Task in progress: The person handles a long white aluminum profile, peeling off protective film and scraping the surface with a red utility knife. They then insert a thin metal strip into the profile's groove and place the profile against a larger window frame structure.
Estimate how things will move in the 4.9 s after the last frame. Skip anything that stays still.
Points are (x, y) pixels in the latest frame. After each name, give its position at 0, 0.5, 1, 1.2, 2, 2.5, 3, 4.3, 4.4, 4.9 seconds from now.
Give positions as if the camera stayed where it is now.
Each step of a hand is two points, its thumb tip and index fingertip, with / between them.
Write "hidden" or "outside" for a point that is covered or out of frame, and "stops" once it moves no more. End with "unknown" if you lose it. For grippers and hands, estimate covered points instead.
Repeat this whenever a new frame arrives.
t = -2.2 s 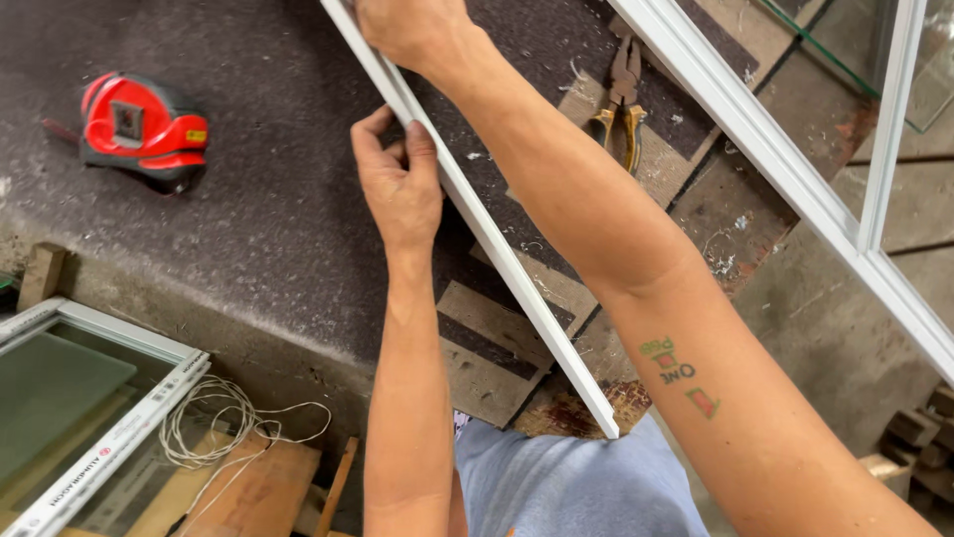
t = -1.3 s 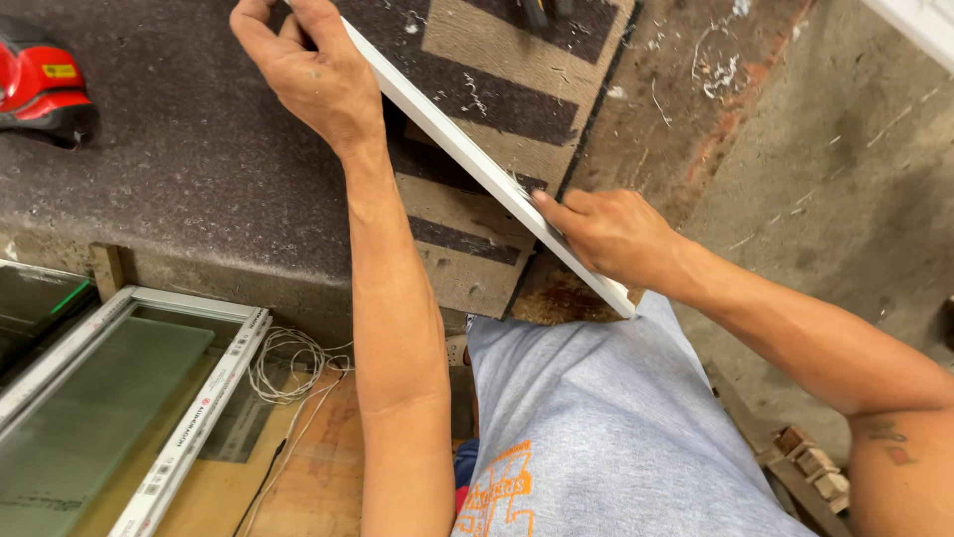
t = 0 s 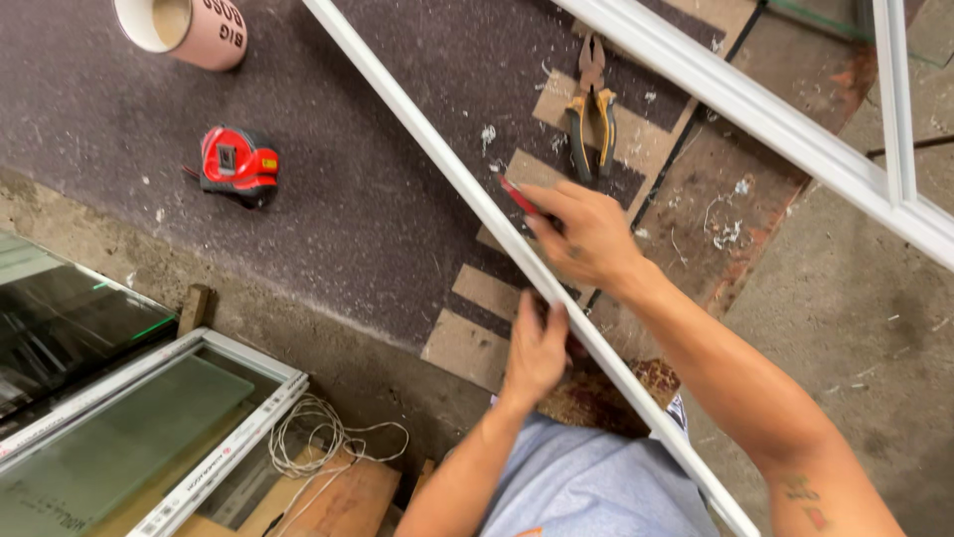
wide white aluminum profile: (514, 246) (496, 231) (486, 212) (486, 211) (501, 223) (501, 239) (541, 309) (463, 380) (461, 379) (516, 358)
narrow white aluminum channel: (893, 82) (893, 82) (893, 82) (893, 82) (893, 82) (893, 82) (939, 1) (414, 253) (415, 275) (470, 319)
flat red knife blade: (528, 206) (332, 9) (319, 11) (319, 8) (445, 130) (646, 337) (595, 274) stops
left hand: (560, 303)/(560, 305) (564, 317)/(565, 324) (564, 304)/(567, 316) (565, 303)/(566, 314) (565, 306)/(563, 316) (548, 311)/(550, 316) (564, 330)/(558, 309) (509, 324)/(492, 312) (504, 322)/(485, 307) (310, 436)/(315, 382)
right hand: (533, 220)/(523, 192) (354, 30)/(339, 18) (344, 30)/(326, 19) (345, 26)/(327, 14) (480, 160)/(453, 133) (666, 367)/(644, 329) (869, 96)/(938, 62) (724, 432)/(725, 406) (727, 434)/(728, 406) (746, 397)/(736, 375)

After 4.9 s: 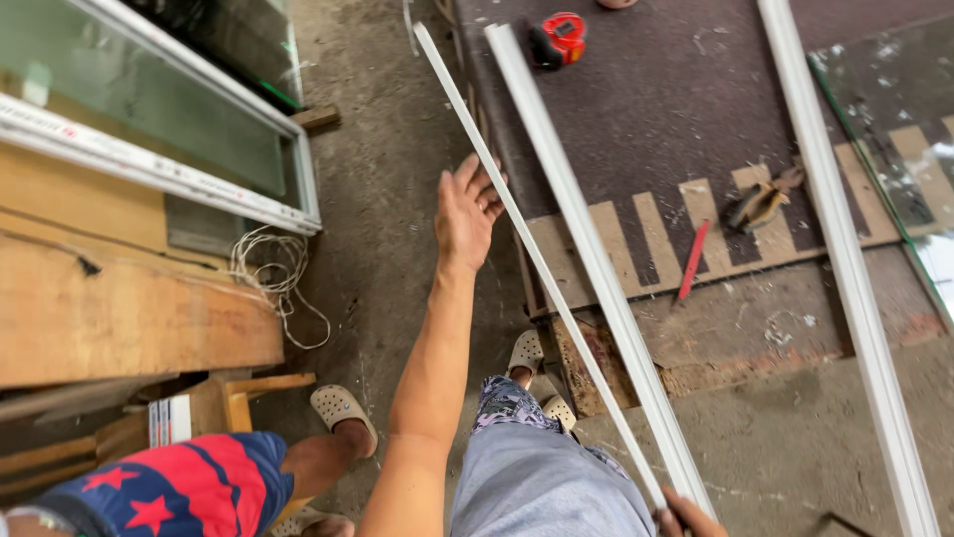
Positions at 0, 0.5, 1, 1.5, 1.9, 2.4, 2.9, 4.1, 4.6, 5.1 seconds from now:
narrow white aluminum channel: (540, 261) (513, 290) (566, 379) (513, 353) (521, 401) (528, 377) (531, 327) (600, 320) (586, 359) (573, 395)
left hand: (454, 174)/(483, 159) (443, 208)/(457, 183) (577, 402)/(579, 368) (522, 396)/(518, 358) (493, 436)/(490, 416) (515, 414)/(522, 380) (543, 339)/(541, 313) (594, 337)/(597, 308) (461, 321)/(472, 328) (517, 285)/(523, 267)
right hand: (657, 483)/(661, 464) (658, 516)/(657, 493) (557, 387)/(584, 356) (516, 389)/(528, 369) (490, 445)/(503, 438) (521, 410)/(542, 395) (550, 349)/(572, 297) (585, 332)/(591, 320) unknown

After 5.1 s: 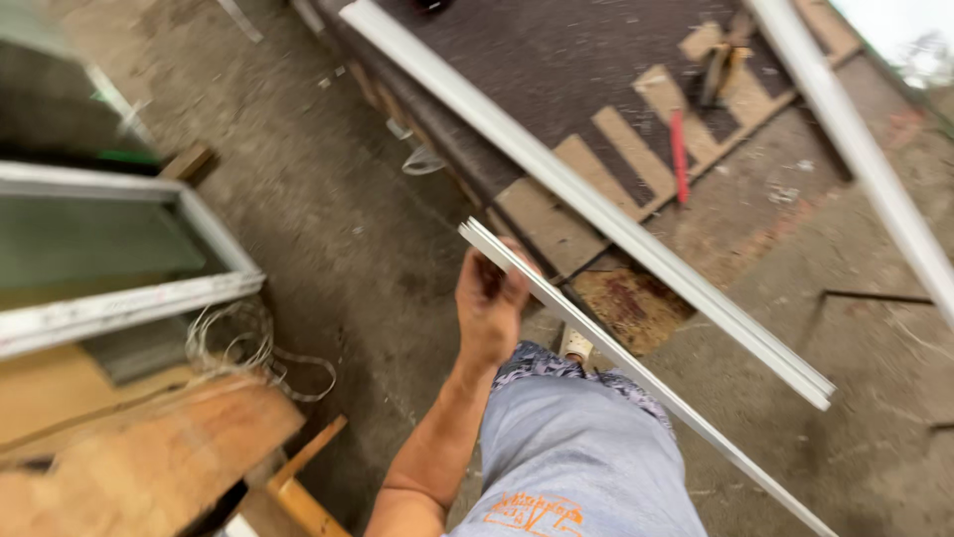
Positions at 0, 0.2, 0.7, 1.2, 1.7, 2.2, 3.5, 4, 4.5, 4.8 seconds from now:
narrow white aluminum channel: (626, 362) (638, 372) (604, 372) (584, 373) (616, 426) (607, 392) (597, 457) (587, 349) (612, 330) (629, 320)
left hand: (520, 279)/(513, 252) (618, 357)/(606, 326) (615, 391)/(609, 365) (607, 420)/(601, 399) (609, 431)/(606, 415) (604, 394)/(599, 379) (598, 460)/(589, 444) (595, 374)/(585, 356) (619, 396)/(620, 353) (621, 384)/(630, 351)
right hand: (778, 504)/(787, 498) (723, 436)/(737, 415) (609, 411)/(627, 376) (594, 436)/(612, 402) (604, 452)/(628, 420) (627, 441)/(641, 403) (607, 476)/(617, 455) (601, 400)/(593, 348) (603, 367)/(612, 351) (615, 360)/(626, 348)

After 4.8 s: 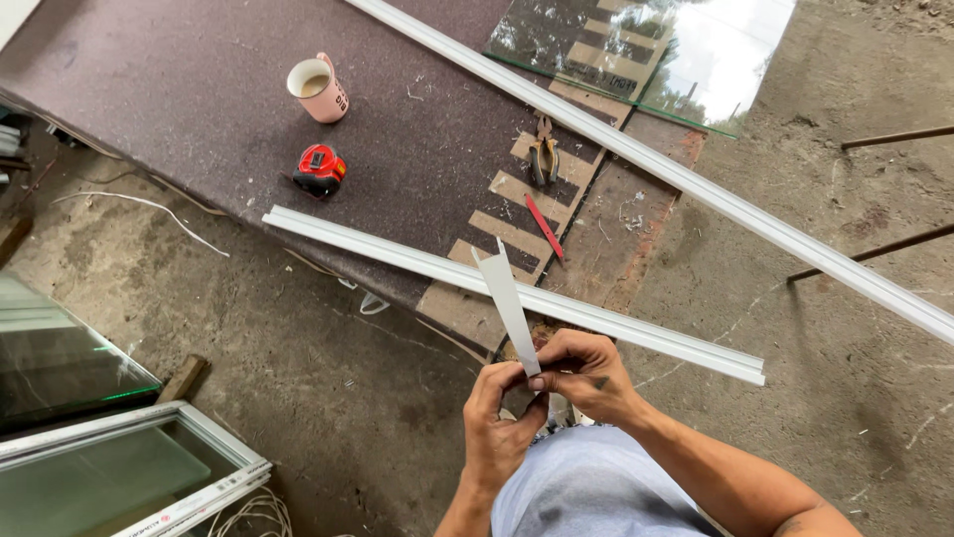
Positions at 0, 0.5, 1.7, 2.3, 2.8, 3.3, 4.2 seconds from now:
narrow white aluminum channel: (523, 343) (503, 430) (511, 263) (520, 258) (411, 287) (401, 234) (403, 244)
left hand: (544, 397)/(527, 364) (549, 456)/(525, 435) (535, 365)/(523, 350) (540, 405)/(520, 387) (533, 439)/(515, 419) (478, 347)/(463, 317) (532, 411)/(522, 385)
right hand: (534, 381)/(535, 367) (535, 458)/(541, 429) (535, 368)/(526, 346) (517, 420)/(497, 388) (514, 456)/(480, 418) (504, 367)/(495, 354) (525, 410)/(524, 386)

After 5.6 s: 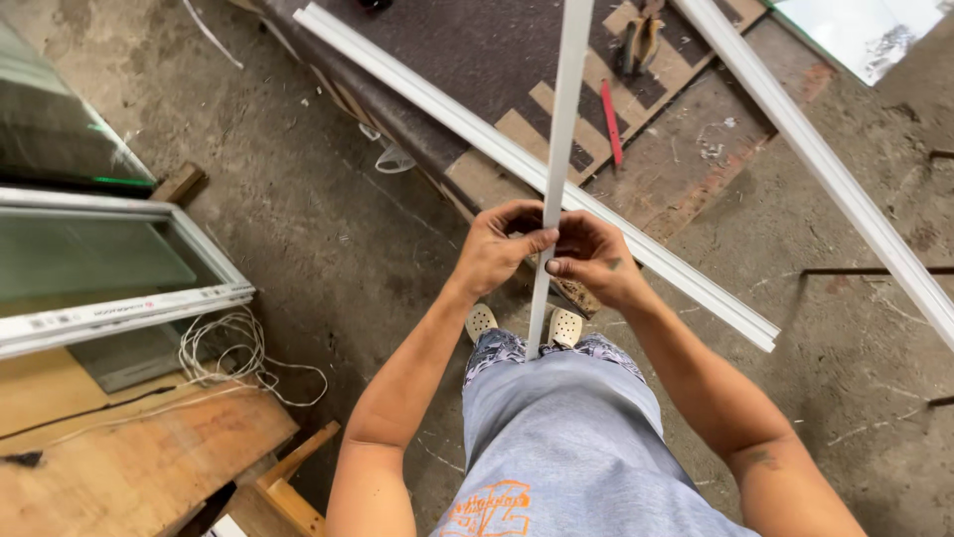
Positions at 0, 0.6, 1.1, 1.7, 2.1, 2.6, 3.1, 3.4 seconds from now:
narrow white aluminum channel: (563, 134) (591, 25) (720, 51) (650, 25) (627, 49) (626, 141) (682, 220) (830, 196)
left hand: (551, 240)/(554, 219) (565, 291)/(555, 277) (595, 371)/(593, 350) (574, 363)/(568, 349) (576, 384)/(573, 365) (605, 386)/(599, 365) (597, 363)/(603, 336) (661, 412)/(666, 389)
right hand: (555, 258)/(552, 226) (543, 295)/(547, 282) (579, 371)/(567, 348) (573, 367)/(580, 359) (578, 387)/(572, 364) (594, 387)/(573, 360) (633, 330)/(640, 307) (693, 364)/(710, 340)

